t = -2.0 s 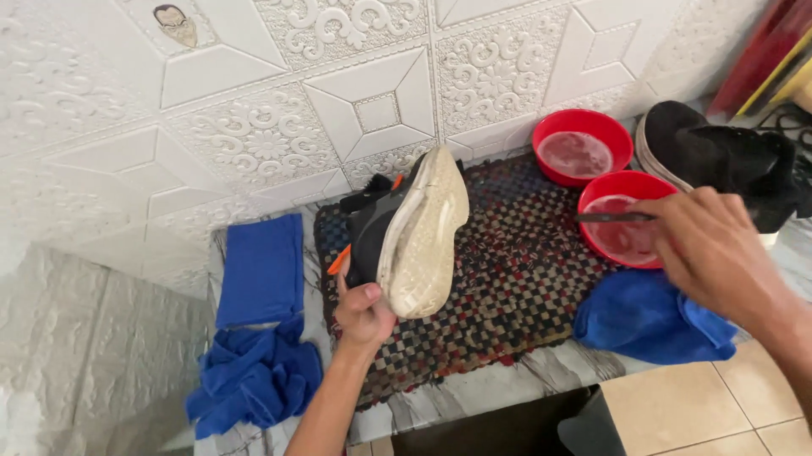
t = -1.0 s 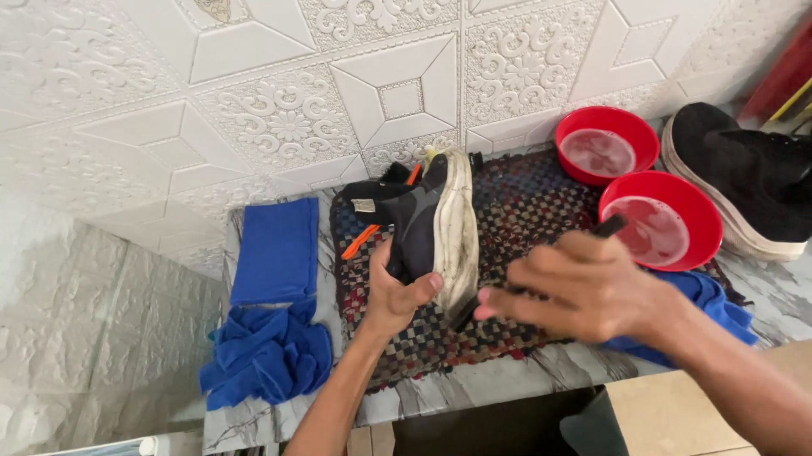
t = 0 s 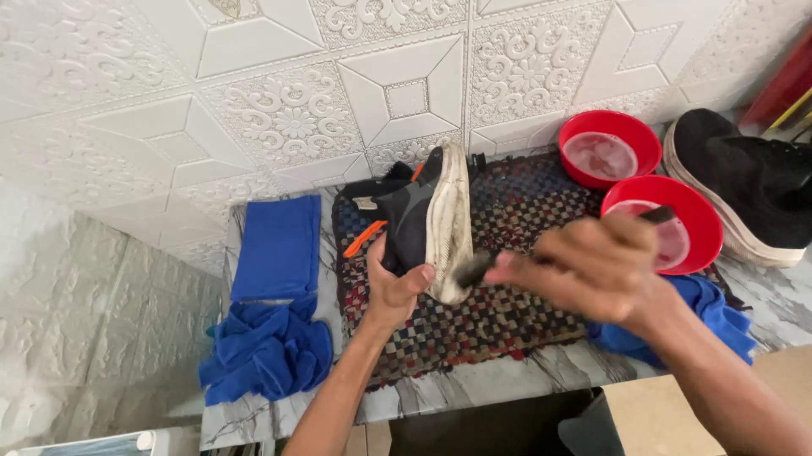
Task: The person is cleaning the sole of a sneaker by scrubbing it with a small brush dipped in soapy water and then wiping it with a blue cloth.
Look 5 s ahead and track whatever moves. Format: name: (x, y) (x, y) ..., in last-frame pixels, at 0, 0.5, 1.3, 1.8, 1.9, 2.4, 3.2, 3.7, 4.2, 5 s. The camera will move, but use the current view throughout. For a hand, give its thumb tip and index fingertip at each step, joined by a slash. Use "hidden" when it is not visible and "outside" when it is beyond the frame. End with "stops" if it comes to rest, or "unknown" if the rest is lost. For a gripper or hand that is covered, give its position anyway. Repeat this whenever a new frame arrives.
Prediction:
black sneaker with white sole: (429, 224) (433, 225) (436, 231) (463, 265) (465, 266) (423, 288) (446, 302) (426, 296) (425, 292) (420, 292)
small black scrubbing brush: (565, 246) (532, 273) (525, 263) hidden hidden hidden (683, 237) (602, 184) (509, 174) (506, 164)
left hand: (435, 266)/(432, 236) (434, 273)/(433, 243) (413, 269)/(414, 222) (396, 251)/(451, 223) (393, 250)/(451, 220) (417, 231)/(406, 235) (456, 257)/(411, 256) (433, 224)/(415, 232) (435, 212)/(420, 241) (423, 211)/(404, 245)
right hand: (480, 284)/(501, 267) (466, 299)/(488, 285) (466, 282)/(484, 270) (504, 336)/(483, 210) (487, 323)/(490, 215) (474, 290)/(487, 236) (675, 235)/(678, 223) (546, 196)/(576, 205) (472, 165)/(504, 190) (472, 160)/(494, 192)

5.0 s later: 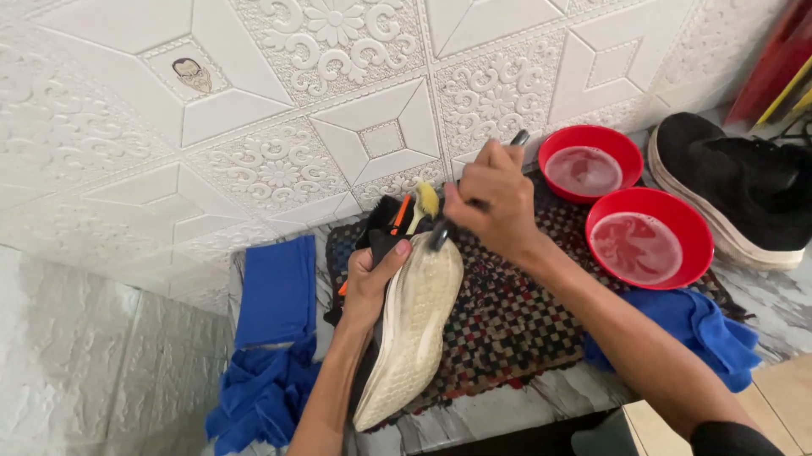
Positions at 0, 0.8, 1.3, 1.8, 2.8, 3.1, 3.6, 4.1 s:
black sneaker with white sole: (409, 324) (400, 328) (399, 324) (386, 329) stops
small black scrubbing brush: (477, 194) (459, 223) (487, 185) (628, 159) (661, 233) (499, 255) (434, 241) (454, 224)
left hand: (405, 244)/(390, 278) (385, 247)/(370, 286) (377, 246)/(369, 273) (342, 250)/(346, 288) (359, 244)/(361, 270) (376, 233)/(359, 278) (364, 250)/(364, 270) (360, 253)/(364, 270)
right hand: (442, 193)/(469, 221) (432, 204)/(454, 237) (443, 175)/(482, 190) (620, 165)/(609, 153) (661, 255)/(644, 228) (486, 265)/(478, 268) (419, 241)/(410, 247) (432, 227)/(423, 228)

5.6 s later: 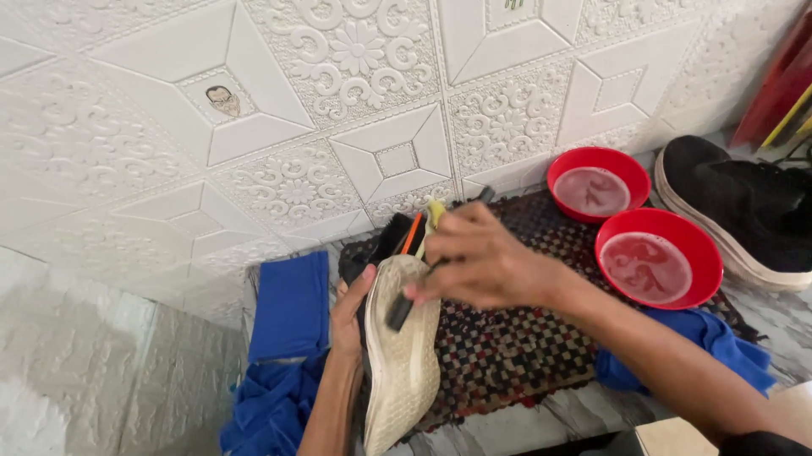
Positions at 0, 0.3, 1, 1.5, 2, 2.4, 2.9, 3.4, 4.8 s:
black sneaker with white sole: (401, 351) (401, 349) (400, 342) (399, 349) (394, 345) (402, 345) (398, 343) (392, 347) (390, 335)
small black scrubbing brush: (438, 262) (443, 236) (465, 198) (434, 238) (460, 207) (453, 247) (473, 237) (475, 228) (644, 377)
left hand: (380, 263)/(388, 287) (375, 267)/(379, 287) (375, 267)/(387, 275) (377, 270)/(387, 267) (369, 260)/(384, 265) (378, 272)/(390, 258) (365, 269)/(380, 266) (351, 281)/(367, 271) (350, 257)/(366, 271)
right hand: (418, 290)/(421, 289) (423, 275)/(418, 275) (423, 235)/(423, 232) (405, 267)/(408, 262) (423, 230)/(427, 224) (418, 257)/(425, 247) (433, 251)/(439, 245) (438, 236)/(446, 230) (607, 312)/(660, 306)

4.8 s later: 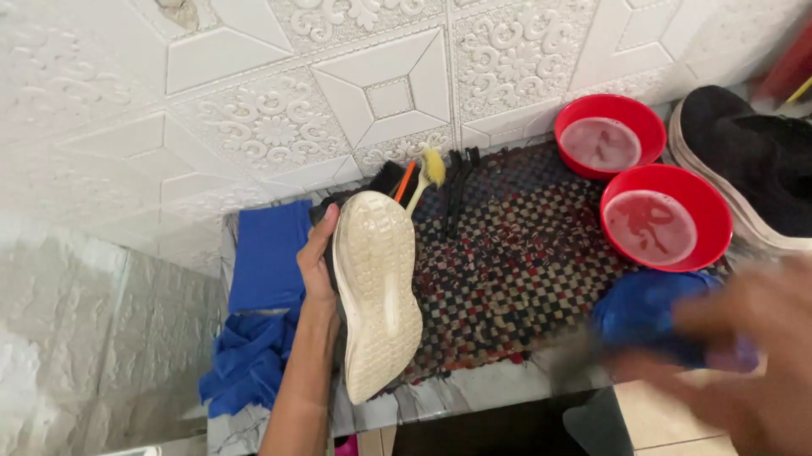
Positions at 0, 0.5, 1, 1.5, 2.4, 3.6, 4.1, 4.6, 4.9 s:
small black scrubbing brush: (647, 342) (641, 123) (697, 208) (504, 186) (411, 200) (403, 194) (406, 175) (408, 209) (422, 168)
left hand: (333, 207)/(350, 223) (325, 211)/(356, 215) (335, 210)/(355, 224) (350, 209)/(376, 211) (352, 210)/(364, 209) (336, 206)/(361, 202) (340, 204)/(367, 201) (342, 220)/(358, 212) (345, 208)/(377, 202)
right hand: (614, 273)/(674, 268) (647, 131)/(628, 118) (701, 222)/(701, 199) (475, 213)/(481, 200) (378, 237)/(417, 223) (370, 258)/(392, 238) (381, 204)/(396, 193) (383, 252)/(402, 235) (388, 238)/(420, 217)

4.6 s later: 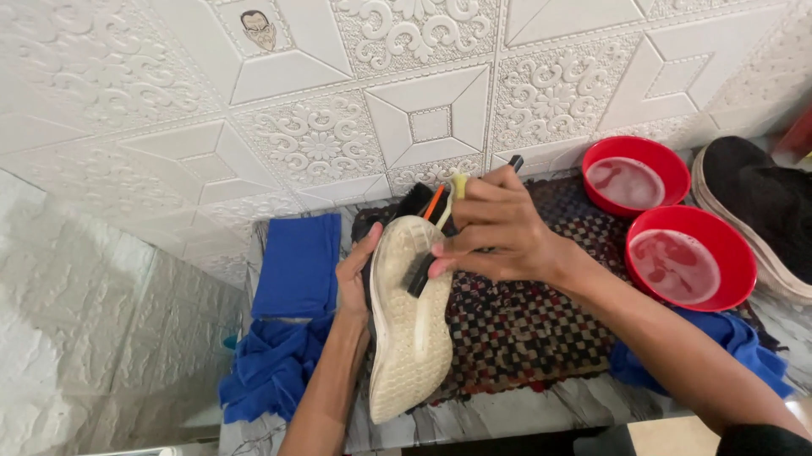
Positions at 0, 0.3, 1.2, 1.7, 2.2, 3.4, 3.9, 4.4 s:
black sneaker with white sole: (410, 317) (412, 315) (409, 317) (412, 319) (398, 314) (406, 315) (403, 310) (393, 301)
small black scrubbing brush: (464, 228) (480, 192) (471, 203) (531, 166) (532, 228) stops
blue microfiber cloth: (698, 358) (698, 358) (698, 358) (698, 358) (698, 358) (389, 246) (386, 237) (392, 319)
left hand: (377, 237)/(392, 231) (386, 225)/(417, 222) (379, 226)/(401, 224) (375, 227)/(407, 231) (362, 229)/(384, 226) (350, 244)/(378, 231) (350, 232)/(372, 219) (353, 217)/(374, 211)
right hand: (428, 268)/(447, 253) (435, 255)/(464, 238) (432, 238)/(456, 220) (528, 185)/(532, 175) (612, 283)/(619, 253) (374, 268)/(386, 205) (373, 262)/(381, 202) (394, 355)/(400, 312)

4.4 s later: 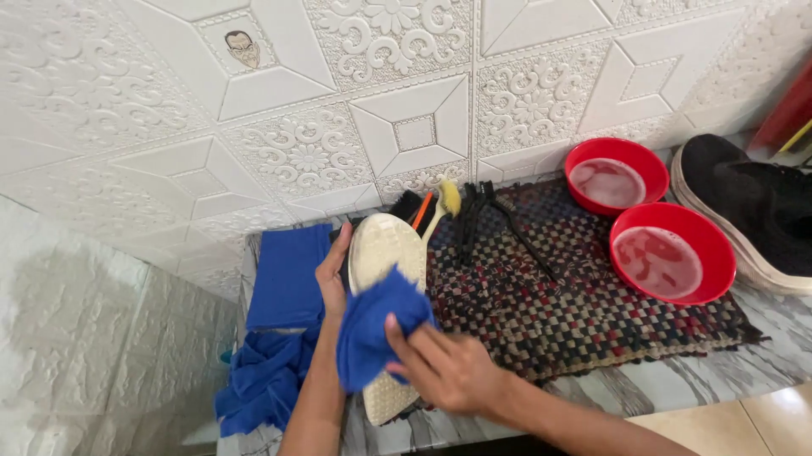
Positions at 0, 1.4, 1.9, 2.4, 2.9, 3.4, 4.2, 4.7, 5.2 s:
black sneaker with white sole: (387, 310) (368, 312) (354, 276) (459, 261) (446, 265) (410, 268) (450, 257) (439, 267) (433, 271)
blue microfiber cloth: (383, 329) (383, 338) (477, 344) (552, 165) (455, 150) (458, 176) hidden hidden (464, 237)
left hand: (345, 230)/(365, 223) (315, 231)/(338, 224) (247, 272)/(261, 230) (334, 254)/(425, 242) (399, 243)/(419, 245) (345, 216)/(391, 227) (383, 248)/(397, 254) (413, 280)/(420, 244) (407, 255)/(402, 259)
right hand: (388, 365)/(392, 322) (377, 369)/(389, 359) (487, 295)/(451, 307) (551, 160)/(559, 161) (463, 163)/(464, 143) (481, 158)/(472, 141) (468, 206)/(426, 221) (436, 216)/(449, 218) (447, 240)/(477, 228)

